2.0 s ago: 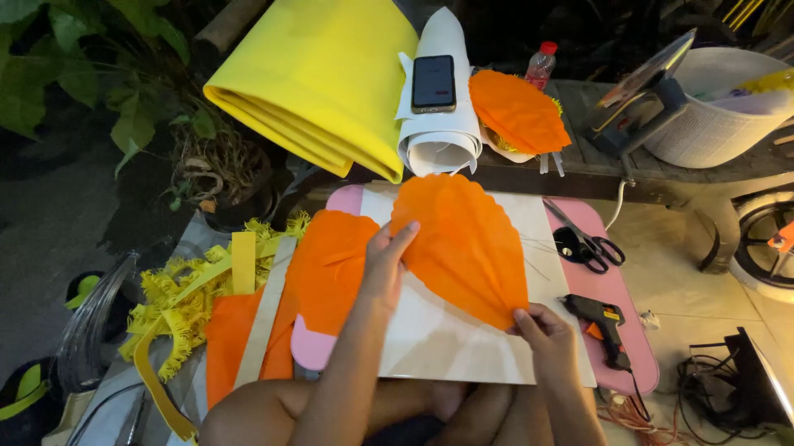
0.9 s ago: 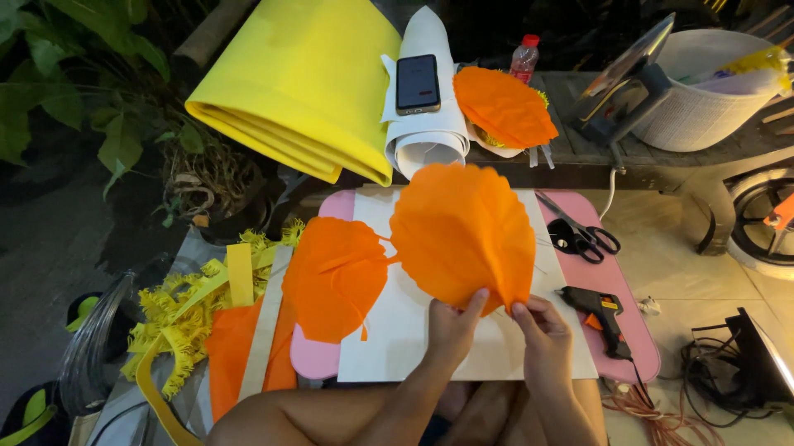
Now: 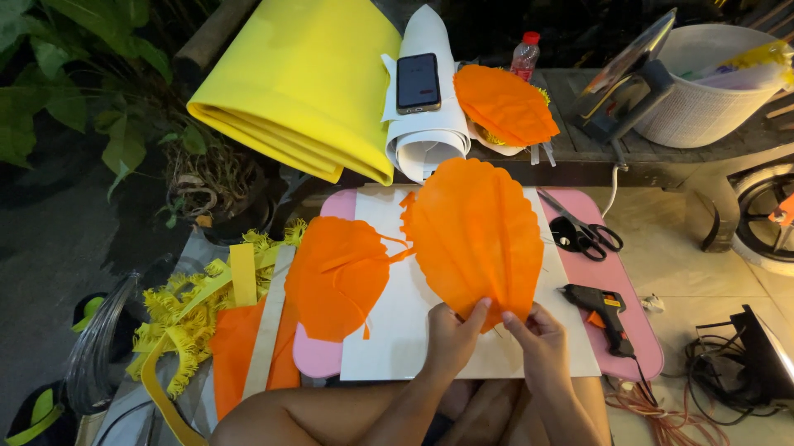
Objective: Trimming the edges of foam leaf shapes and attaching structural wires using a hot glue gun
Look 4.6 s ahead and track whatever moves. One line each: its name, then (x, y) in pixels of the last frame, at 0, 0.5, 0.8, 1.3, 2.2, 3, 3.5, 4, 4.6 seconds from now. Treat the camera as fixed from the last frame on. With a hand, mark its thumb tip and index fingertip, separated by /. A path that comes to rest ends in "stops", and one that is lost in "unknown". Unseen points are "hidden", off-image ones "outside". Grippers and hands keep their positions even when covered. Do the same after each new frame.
orange foam leaf with wire rib: (476, 240) (481, 242) (482, 243) (451, 261) (506, 88) (503, 108) stops
tangled orange foam trimmings: (356, 264) (356, 264) (356, 264) (356, 264) (356, 264) (356, 264) (368, 252) (459, 227) (481, 239)
left hand: (486, 301)/(462, 329) (495, 306)/(478, 331) (493, 309)/(478, 335) (472, 308)/(459, 331) (375, 393)/(381, 387) (358, 365)/(368, 359) (345, 369)/(355, 361) (335, 369)/(344, 361) (338, 370)/(347, 362)
right hand: (505, 312)/(504, 306) (490, 314)/(489, 310) (489, 324)/(489, 328) (496, 318)/(492, 321) (549, 99)/(556, 104) (360, 285)/(327, 255) (354, 266)/(349, 268) (471, 194)/(457, 197) (413, 251)/(403, 247)

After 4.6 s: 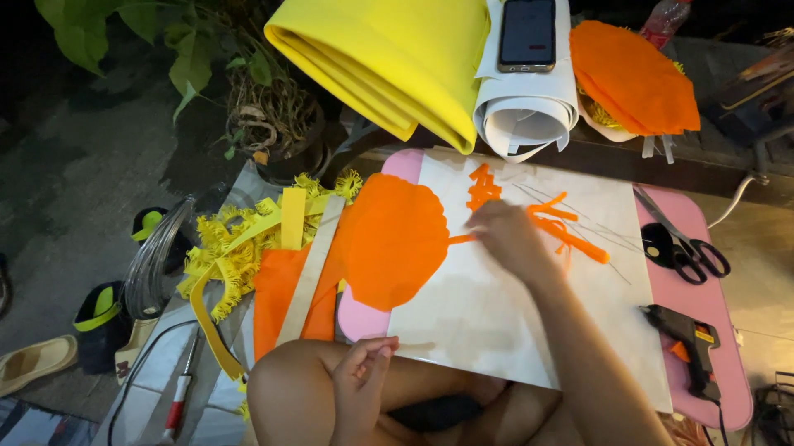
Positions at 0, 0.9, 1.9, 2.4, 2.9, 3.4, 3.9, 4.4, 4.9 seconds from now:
flat orange foam leaf: (396, 242) (396, 242) (421, 302) (456, 309) (449, 286) (413, 266) (437, 297) (531, 322) (537, 309)
stack of orange foam leaves: (390, 242) (390, 242) (364, 265) (386, 252) (385, 256) (383, 240) (392, 248) (396, 262) (390, 263)
orange foam strip: (463, 238) (548, 191) stops
left hand: (386, 349)/(396, 342) (383, 345)/(393, 338) (347, 265)/(336, 281) (378, 250)/(365, 252) (352, 233)/(357, 247) (356, 245)/(355, 237) (355, 245)/(348, 233) (373, 251)/(347, 223) (354, 248)/(335, 224)
right hand: (479, 232)/(469, 226) (489, 233)/(480, 217) (426, 378)/(417, 346) (473, 373)/(456, 356) (466, 353)/(456, 335) (424, 333)/(425, 316) (487, 355)/(477, 342) (589, 391)/(570, 367) (562, 390)/(560, 361)

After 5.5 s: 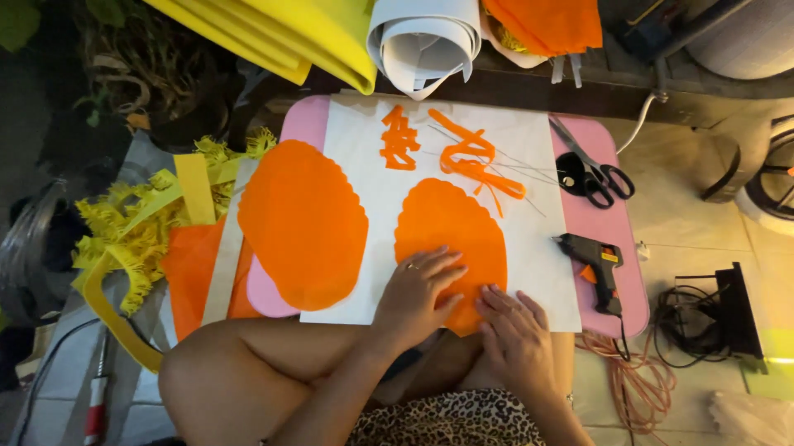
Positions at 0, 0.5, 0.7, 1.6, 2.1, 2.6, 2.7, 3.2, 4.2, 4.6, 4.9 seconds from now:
thin metal wire: hidden (507, 160) (495, 159) (521, 152) (533, 163) (509, 209) (504, 219) (473, 278) (447, 243) (451, 250) (446, 235)
left hand: (460, 292)/(467, 267) (460, 297)/(466, 272) (459, 297)/(466, 271) (461, 298)/(466, 270) (460, 297)/(467, 269) (462, 296)/(468, 268) (462, 289)/(469, 263) (478, 279)/(484, 271) (486, 303)/(492, 292) (484, 308)/(492, 306) (484, 315)/(489, 315)
right hand: (486, 321)/(480, 304) (537, 170)/(535, 165) (535, 166)/(535, 167) (571, 151)/(568, 151) (578, 167)/(591, 172) (683, 219)/(667, 217) (644, 263)/(645, 260) (512, 315)/(503, 309) (500, 327)/(494, 316) (497, 336)/(489, 327) (494, 343)/(489, 335)

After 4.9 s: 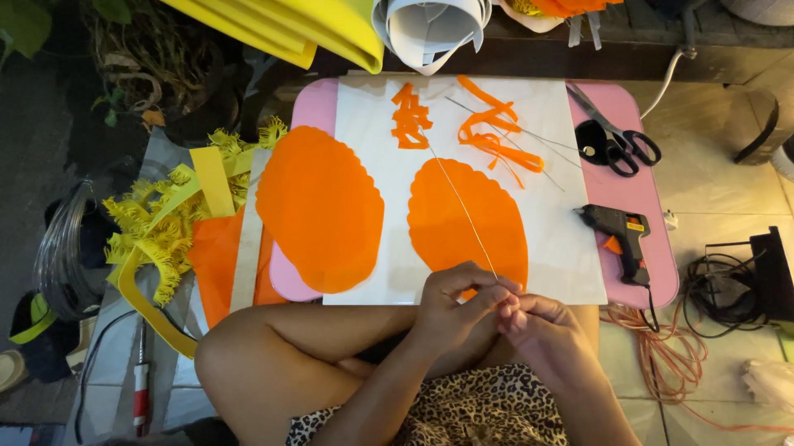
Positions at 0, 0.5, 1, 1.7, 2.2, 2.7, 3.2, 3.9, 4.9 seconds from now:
thin metal wire: (464, 211) (462, 204) (470, 203) (451, 215) (450, 218) (454, 216) (451, 243) (456, 262) hidden
left hand: (507, 289)/(512, 289) (502, 283)/(510, 282) (510, 283)/(518, 283) (507, 280)/(515, 277) (509, 283)/(516, 281) (501, 277)/(509, 270) (406, 204)/(412, 192) (392, 205)/(403, 195) (496, 273)/(503, 247)
right hand: (517, 317)/(512, 310) (515, 318)/(510, 308) (518, 318)/(513, 307) (515, 300)/(516, 294) (520, 301)/(519, 296) (515, 296)/(512, 293) (515, 302)/(511, 296) (524, 311)/(514, 312) (646, 283)/(654, 272)

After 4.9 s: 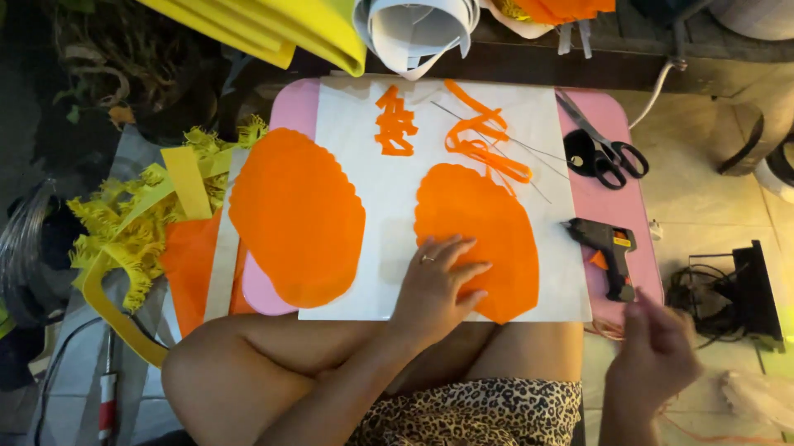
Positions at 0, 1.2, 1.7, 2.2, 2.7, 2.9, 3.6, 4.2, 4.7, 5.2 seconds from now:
thin metal wire: hidden (464, 257) (471, 262) (472, 267) (476, 268) (476, 273) (473, 273) (476, 284) (468, 272) (467, 271)
black hot glue gun: (607, 244) (607, 244) (607, 244) (607, 244) (607, 244) (607, 242) (614, 237) (515, 202) (488, 190) (487, 191)
left hand: (480, 290)/(488, 264) (451, 266)/(445, 225) (452, 265)/(449, 224) (460, 259)/(448, 228) (474, 261)/(450, 234) (472, 261)/(450, 233) (471, 262)/(448, 237) (474, 274)/(453, 240) stops
right hand: (633, 304)/(641, 293) (512, 323)/(504, 310) (517, 331)/(514, 326) (517, 333)/(513, 327) (628, 295)/(650, 288) (603, 276)/(634, 271) (610, 268)/(627, 270) (524, 240)/(546, 212) (495, 223)/(514, 202) (493, 224)/(512, 204)

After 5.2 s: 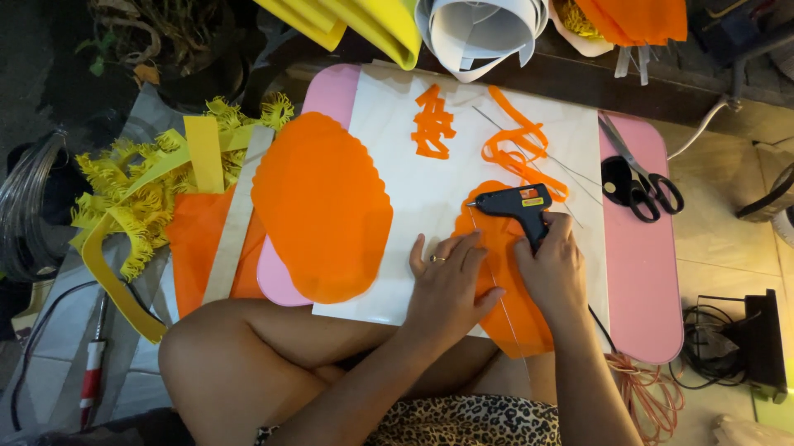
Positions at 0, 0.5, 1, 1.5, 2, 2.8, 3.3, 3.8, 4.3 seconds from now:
black hot glue gun: (519, 206) (522, 210) (520, 202) (522, 209) (533, 212) (522, 219) (524, 219) (522, 222) (522, 225)

